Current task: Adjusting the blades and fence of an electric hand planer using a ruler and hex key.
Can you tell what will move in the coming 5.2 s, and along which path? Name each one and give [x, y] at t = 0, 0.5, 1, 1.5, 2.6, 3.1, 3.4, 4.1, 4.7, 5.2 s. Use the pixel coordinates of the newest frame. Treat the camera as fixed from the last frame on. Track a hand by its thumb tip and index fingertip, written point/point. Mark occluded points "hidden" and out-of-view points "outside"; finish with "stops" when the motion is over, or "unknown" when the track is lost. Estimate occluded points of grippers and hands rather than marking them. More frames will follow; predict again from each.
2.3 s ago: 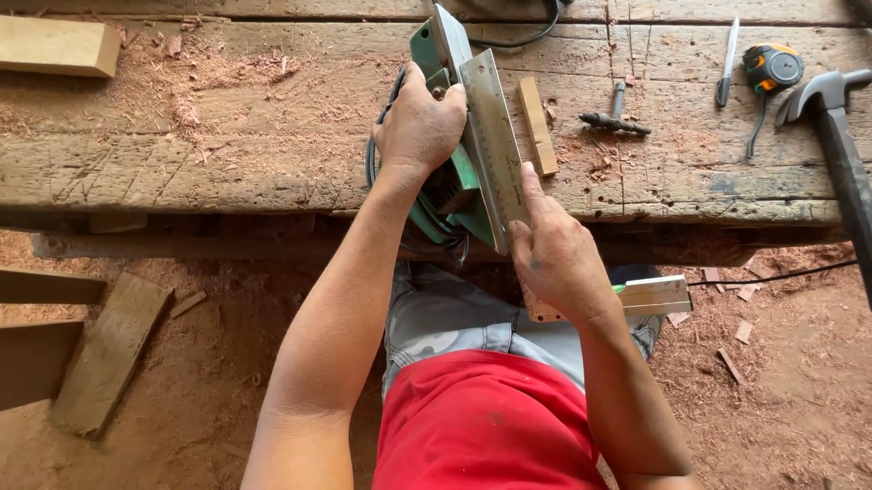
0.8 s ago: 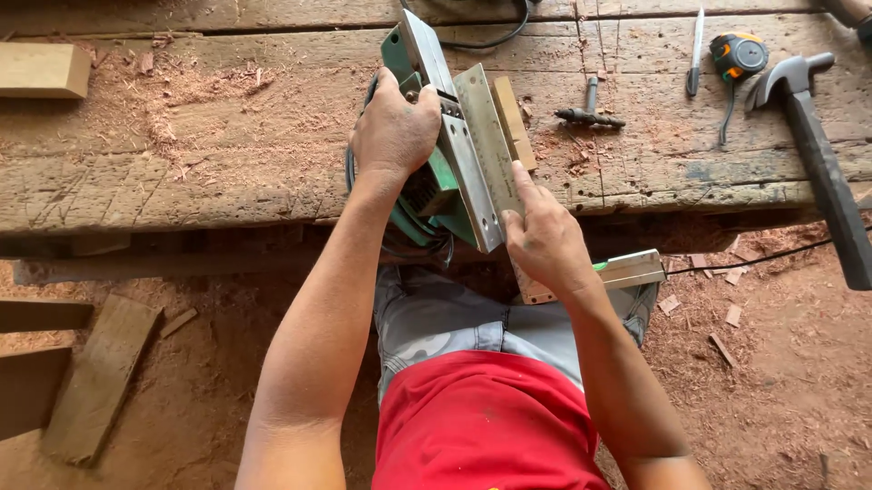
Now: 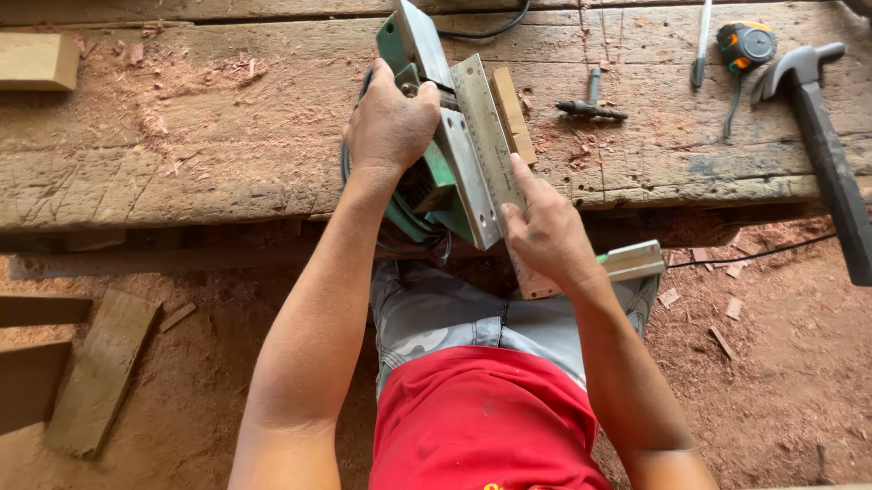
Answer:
metal try square ruler: [500, 184] [667, 122] [679, 128] [679, 128] [679, 128] [679, 128] [679, 128] [675, 127] [669, 125] [495, 201]
small wooden stick: [515, 117] [515, 117] [503, 94] [507, 55] [537, 44] [536, 48] [502, 58] [515, 116] stops
left hand: [422, 95]/[394, 72] [421, 91]/[375, 61] [423, 85]/[396, 65] [429, 92]/[405, 73] [426, 94]/[402, 74] [427, 94]/[402, 72] [429, 94]/[405, 75] [408, 69]/[387, 63] [416, 72]/[389, 58] [419, 84]/[388, 69]
right hand: [510, 207]/[522, 154] [656, 132]/[676, 104] [497, 131]/[513, 116] [483, 75]/[492, 66] [488, 68]/[487, 72] [487, 75]/[480, 83] [477, 82]/[467, 84] [627, 147]/[665, 127] [646, 158]/[672, 125] [507, 221]/[529, 147]

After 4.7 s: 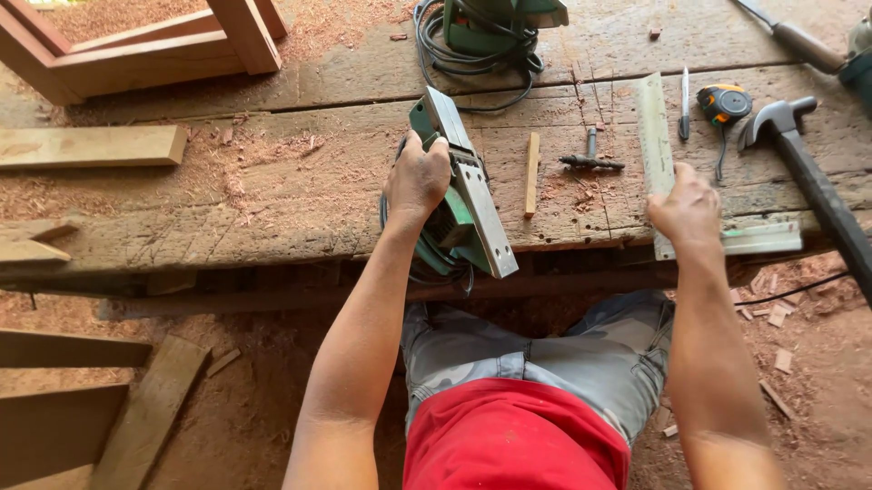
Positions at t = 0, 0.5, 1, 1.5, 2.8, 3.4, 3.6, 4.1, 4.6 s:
metal try square ruler: [659, 170] [497, 227] [470, 221] [467, 218] [484, 213] [484, 214] [553, 177] [608, 149] [617, 156]
small wooden stick: [531, 174] [531, 174] [531, 174] [531, 174] [531, 174] [531, 174] [531, 174] [531, 174] [523, 144]
left hand: [439, 143]/[419, 135] [442, 151]/[419, 143] [441, 155]/[417, 142] [444, 157]/[437, 163] [440, 154]/[433, 165] [440, 156]/[433, 165] [437, 154]/[431, 158] [438, 152]/[415, 140] [440, 150]/[419, 139]
right hand: [652, 202]/[674, 172] [519, 255]/[534, 194] [503, 259]/[508, 200] [503, 258]/[510, 197] [512, 252]/[515, 197] [511, 250]/[516, 196] [570, 196]/[581, 156] [615, 169]/[626, 147] [514, 157]/[514, 155]

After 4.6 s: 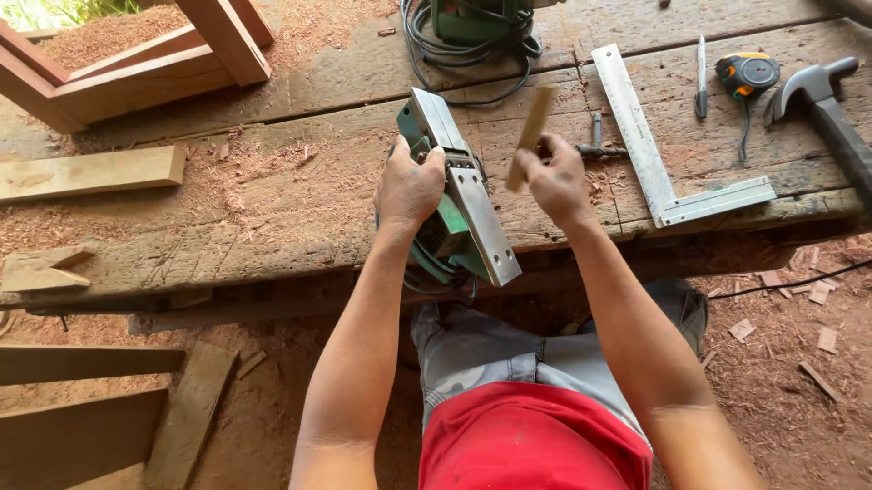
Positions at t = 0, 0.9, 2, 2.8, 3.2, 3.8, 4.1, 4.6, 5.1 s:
small wooden stick: [530, 137] [553, 116] [510, 135] [505, 125] [529, 113] [505, 121] [511, 120] [553, 125] [519, 115]
right hand: [521, 151]/[521, 149] [525, 123]/[514, 139] [478, 164]/[482, 163] [490, 136]/[487, 141] [497, 131]/[497, 140] [471, 162]/[469, 162] [473, 164]/[472, 168] [528, 143]/[532, 123] [498, 127]/[495, 133]

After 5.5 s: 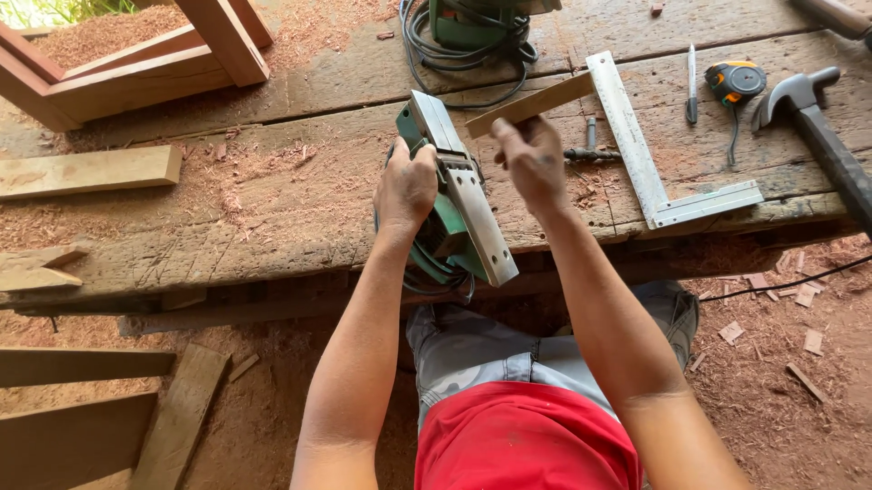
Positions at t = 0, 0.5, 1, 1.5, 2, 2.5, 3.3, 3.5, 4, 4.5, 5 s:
metal try square ruler: [628, 144] [628, 144] [628, 144] [629, 133] [483, 219] [479, 216] [486, 215] [476, 220] [474, 219] [475, 216] [634, 133]
small wooden stick: [530, 105] [517, 128] [537, 144] stops
left hand: [424, 151]/[395, 141] [440, 157]/[417, 145] [437, 152]/[405, 133] [442, 154]/[415, 142] [439, 151]/[402, 138] [441, 151]/[398, 136] [440, 155]/[399, 138] [434, 151]/[402, 144] [436, 157]/[395, 137] [435, 154]/[404, 140] [433, 152]/[415, 142]
right hand: [500, 124]/[496, 134] [492, 153]/[495, 154] [545, 151]/[561, 126] [649, 157]/[671, 122] [521, 238]/[531, 183] [513, 239]/[524, 187] [511, 241]/[525, 187] [503, 255]/[515, 195] [499, 256]/[505, 195] [496, 255]/[501, 195] [648, 158]/[657, 124]

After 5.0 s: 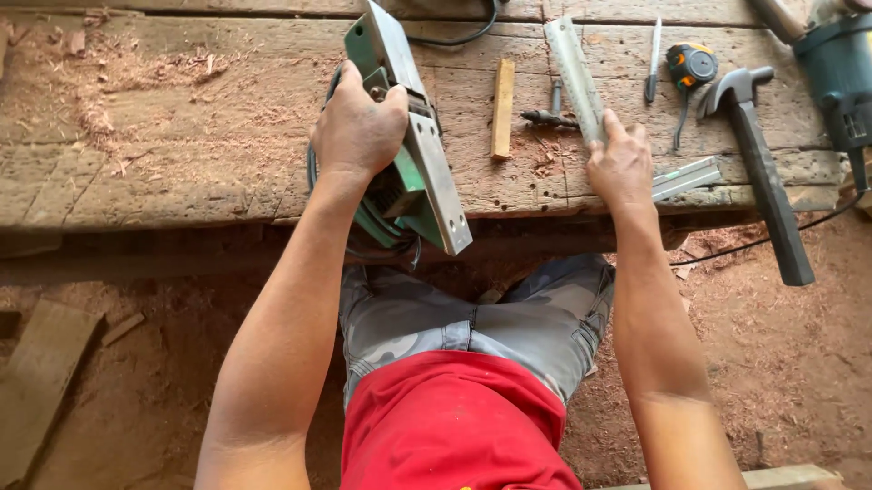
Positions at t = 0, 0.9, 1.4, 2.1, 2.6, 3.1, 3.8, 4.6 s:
metal try square ruler: [590, 116] [603, 131] stops
small wooden stick: [503, 109] [502, 66] [526, 48] [544, 40] [480, 69] [529, 64] [486, 49] [513, 46]
left hand: [394, 95]/[368, 78] [400, 97]/[368, 73] [400, 99]/[347, 60] [402, 96]/[367, 70] [403, 100]/[374, 79] [395, 90]/[361, 66] stops
right hand: [597, 143]/[610, 111] [487, 82]/[486, 78] [515, 44]/[508, 54] [510, 45]/[496, 60] [442, 99]/[438, 109] [499, 76]/[498, 81] [455, 73]/[456, 80] [497, 56]/[493, 59]

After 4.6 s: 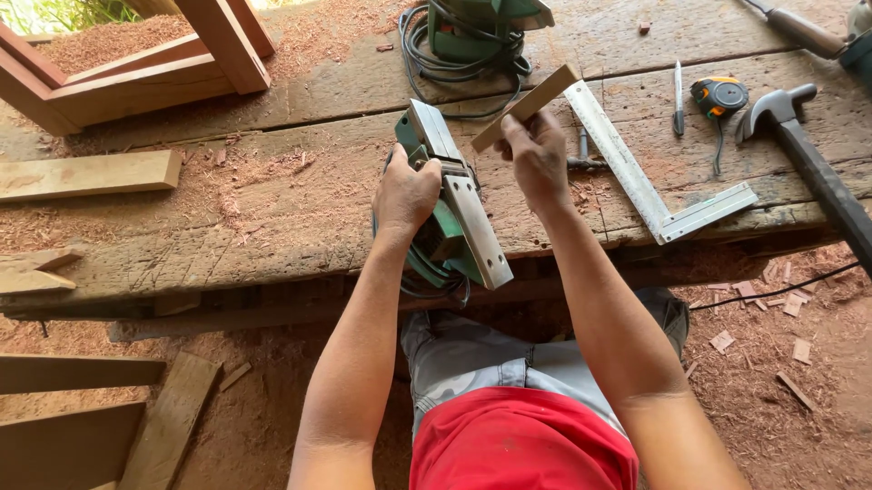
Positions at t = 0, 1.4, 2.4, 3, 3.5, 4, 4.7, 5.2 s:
metal try square ruler: [621, 165] [621, 165] [611, 137] [500, 218] [496, 217] [496, 217] [476, 228] [471, 223]
small wooden stick: [525, 109] [508, 129] [513, 146] stops
left hand: [431, 166]/[401, 145] [436, 165]/[417, 152] [439, 158]/[416, 151] [433, 159]/[392, 145] stops
right hand: [510, 120]/[507, 123] [488, 151]/[494, 140] [602, 176]/[636, 124] [510, 233]/[515, 189] [507, 233]/[512, 190] [505, 235]/[510, 191] [489, 251]/[493, 200] [488, 251]/[491, 203]

